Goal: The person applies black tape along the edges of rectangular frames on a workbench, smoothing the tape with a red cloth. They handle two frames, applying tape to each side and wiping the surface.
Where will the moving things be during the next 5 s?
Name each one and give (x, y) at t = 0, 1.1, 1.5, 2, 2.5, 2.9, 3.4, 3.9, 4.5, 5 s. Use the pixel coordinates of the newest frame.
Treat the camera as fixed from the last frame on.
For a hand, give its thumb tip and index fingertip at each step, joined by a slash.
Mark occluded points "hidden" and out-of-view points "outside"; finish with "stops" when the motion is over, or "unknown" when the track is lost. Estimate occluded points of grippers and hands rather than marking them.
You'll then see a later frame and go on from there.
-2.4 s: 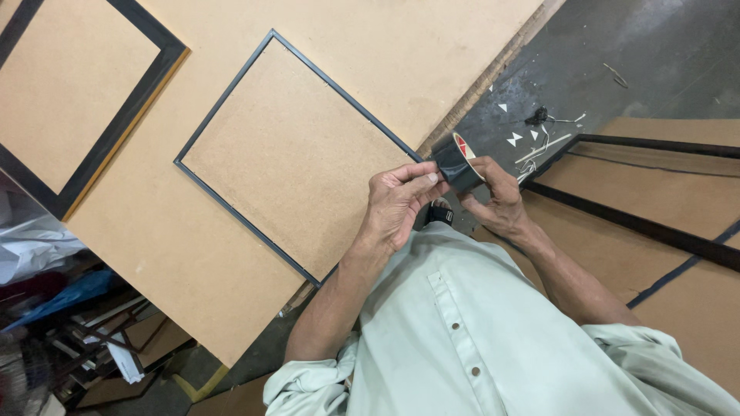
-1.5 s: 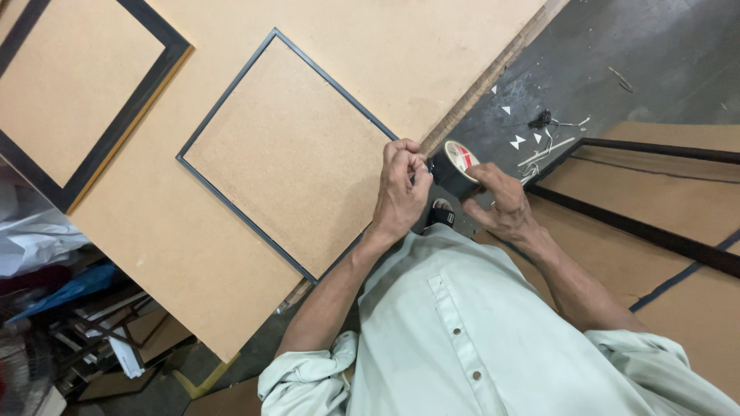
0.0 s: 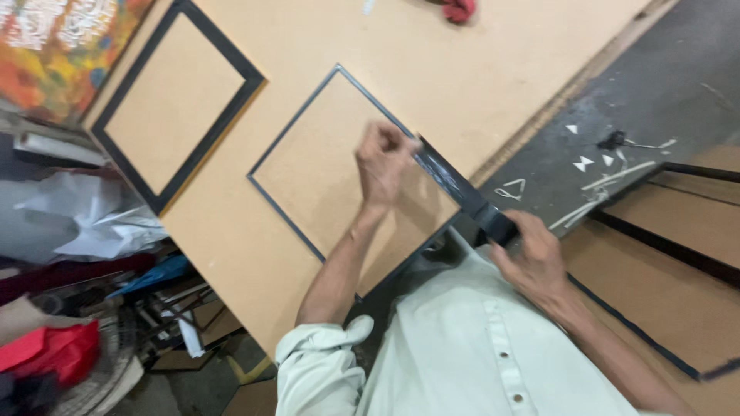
black tape roll: (499, 226) (516, 259) (513, 261) (507, 271) (503, 261) (482, 232) (477, 237) (487, 241) (498, 258) (483, 252)
red cloth: (456, 9) (456, 9) (456, 9) (456, 9) (456, 9) (456, 9) (456, 9) (456, 9) (456, 9) (400, 122)
left hand: (408, 137)/(393, 135) (321, 80)/(306, 73) (322, 80)/(305, 73) (317, 81)/(298, 75) (316, 80)/(298, 74) (316, 75)/(301, 73) (376, 141)/(368, 95) (486, 270)/(461, 258) (497, 250)/(486, 230) (503, 248)/(439, 228)
right hand: (499, 251)/(509, 220) (517, 279)/(522, 255) (513, 281)/(519, 261) (504, 289)/(510, 262) (504, 281)/(509, 256) (491, 261)/(470, 215) (497, 263)/(474, 211) (504, 267)/(481, 206) (436, 54)/(428, 8) (441, 132)/(413, 123)

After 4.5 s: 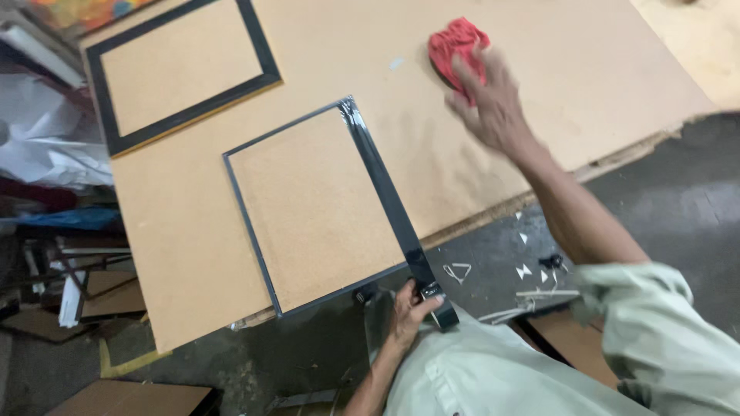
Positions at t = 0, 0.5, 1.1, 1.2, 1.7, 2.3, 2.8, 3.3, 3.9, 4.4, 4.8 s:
black tape roll: (437, 307) (426, 296) (416, 289) (416, 292) (416, 288) (417, 286) (424, 291) (424, 284) (422, 289) (426, 293) (429, 294)
red cloth: (457, 52) (410, 138) (362, 141) (387, 202) (375, 172) (408, 236) (491, 165) stops
small razor blade: (395, 62) (395, 62) (395, 62) (395, 62) (395, 62) (395, 62) (395, 62) (407, 108) (447, 207) (445, 216) hidden
left hand: (440, 299)/(436, 278) (446, 299)/(396, 259) (435, 299)/(387, 259) (433, 295)/(385, 254) (431, 294)/(388, 253) (435, 296)/(391, 254) (442, 296)/(392, 256) (443, 291)/(393, 249) (440, 289)/(395, 257) (435, 289)/(414, 272) (435, 288)/(416, 273)
right hand: (452, 109)/(460, 70) (432, 173)/(413, 153) (388, 178)/(366, 160) (405, 215)/(383, 196) (387, 190)/(373, 168) (431, 275)/(412, 245) (431, 73)/(425, 51) (419, 117)/(413, 107) (460, 226)/(445, 208) (466, 226)/(441, 211) (459, 206)/(452, 203)

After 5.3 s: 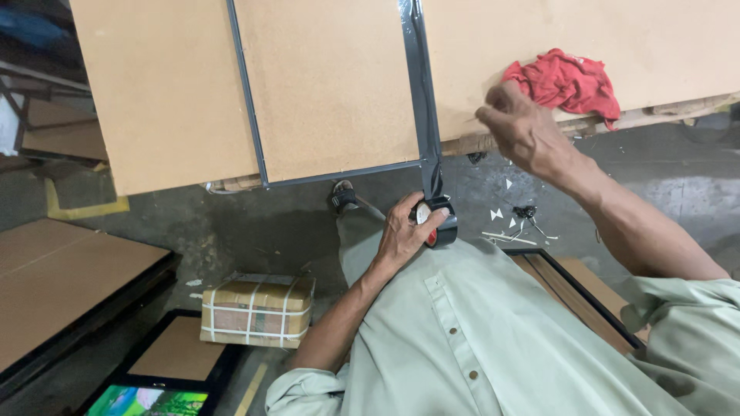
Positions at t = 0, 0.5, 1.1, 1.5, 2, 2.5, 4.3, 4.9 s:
black tape roll: (436, 221) (434, 223) (448, 222) (477, 227) (480, 240) (348, 268) (292, 267) (292, 269)
small razor blade: hidden hidden (464, 109) (473, 74) stops
left hand: (444, 214)/(432, 207) (441, 215)/(433, 202) (450, 211)/(448, 208) (477, 219)/(480, 207) (470, 213)/(473, 203) (347, 216)/(351, 204) outside unknown
right hand: (486, 117)/(476, 116) (436, 170)/(415, 162) (481, 112)/(466, 103) (535, 156)/(554, 112) (458, 252)/(491, 236) (333, 278)/(354, 266) (279, 284)/(302, 269) (279, 283)/(301, 267)

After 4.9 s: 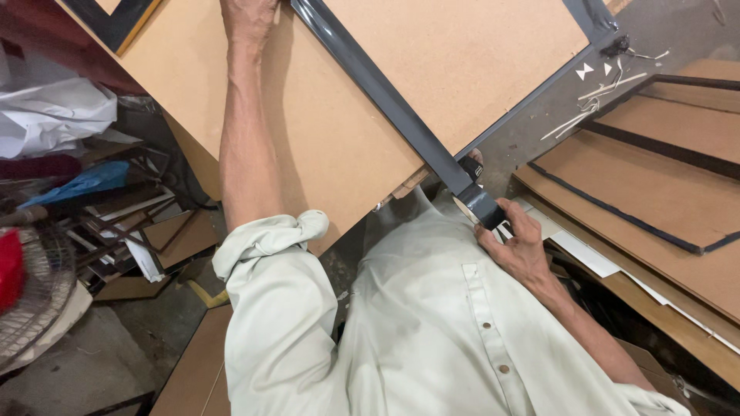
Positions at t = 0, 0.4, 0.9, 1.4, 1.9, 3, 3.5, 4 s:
black tape roll: (482, 209) (469, 180) (467, 179) (467, 179) (469, 193) (481, 186) (488, 188) (484, 183)
small razor blade: outside outside outside outside outside outside outside (524, 102)
right hand: (478, 229)/(489, 203) (475, 220)/(456, 171) (478, 216)/(453, 165) (475, 214)/(451, 162) (468, 214)/(454, 160) outside outside (548, 98)/(525, 95)

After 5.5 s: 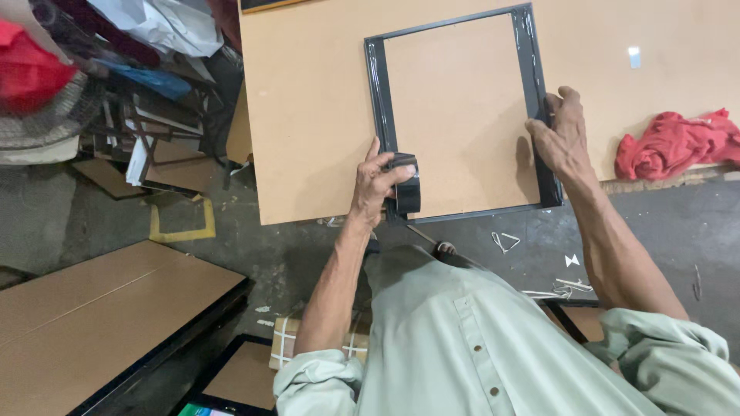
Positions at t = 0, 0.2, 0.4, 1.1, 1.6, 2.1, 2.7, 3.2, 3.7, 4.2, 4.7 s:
black tape roll: (404, 183) (399, 188) (399, 187) (454, 135) (497, 108) (468, 108) stops
red cloth: (676, 146) (676, 146) (676, 146) (654, 150) (652, 150) (505, 305) (343, 278) (380, 137) (380, 166) (385, 133) (380, 108)
left hand: (406, 168)/(410, 162) (400, 174)/(401, 162) (402, 181)/(405, 169) (464, 148)/(453, 114) (507, 131)/(515, 53) (361, 137)/(401, 96) (368, 141)/(406, 107) (368, 139)/(404, 104) (367, 135)/(405, 101) (375, 119)/(400, 102) (401, 109)/(406, 106)
right hand: (535, 119)/(565, 85) (530, 124)/(563, 89) (528, 126)/(562, 87) (638, 147)/(671, 121) (622, 160)/(656, 134) (512, 305)/(493, 272) (341, 277)/(358, 247) (358, 174)/(369, 147) (364, 172)/(374, 142) (369, 165)/(381, 140) (355, 130)/(366, 99)

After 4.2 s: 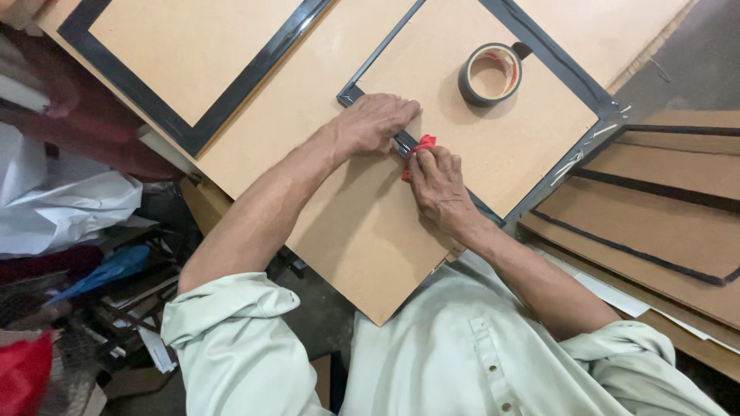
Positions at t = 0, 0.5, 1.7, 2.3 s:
thin black picture frame: (480, 102) (480, 102) (475, 96) (493, 88)
red cloth: (420, 153) (404, 135) (528, 240) (657, 121)
left hand: (395, 147)/(408, 115) (408, 120)/(407, 113) (377, 26)/outside (394, 95)/(346, 96)
right hand: (425, 192)/(422, 162) (394, 172)/(383, 138) (532, 213)/(535, 192) (634, 103)/(616, 69)

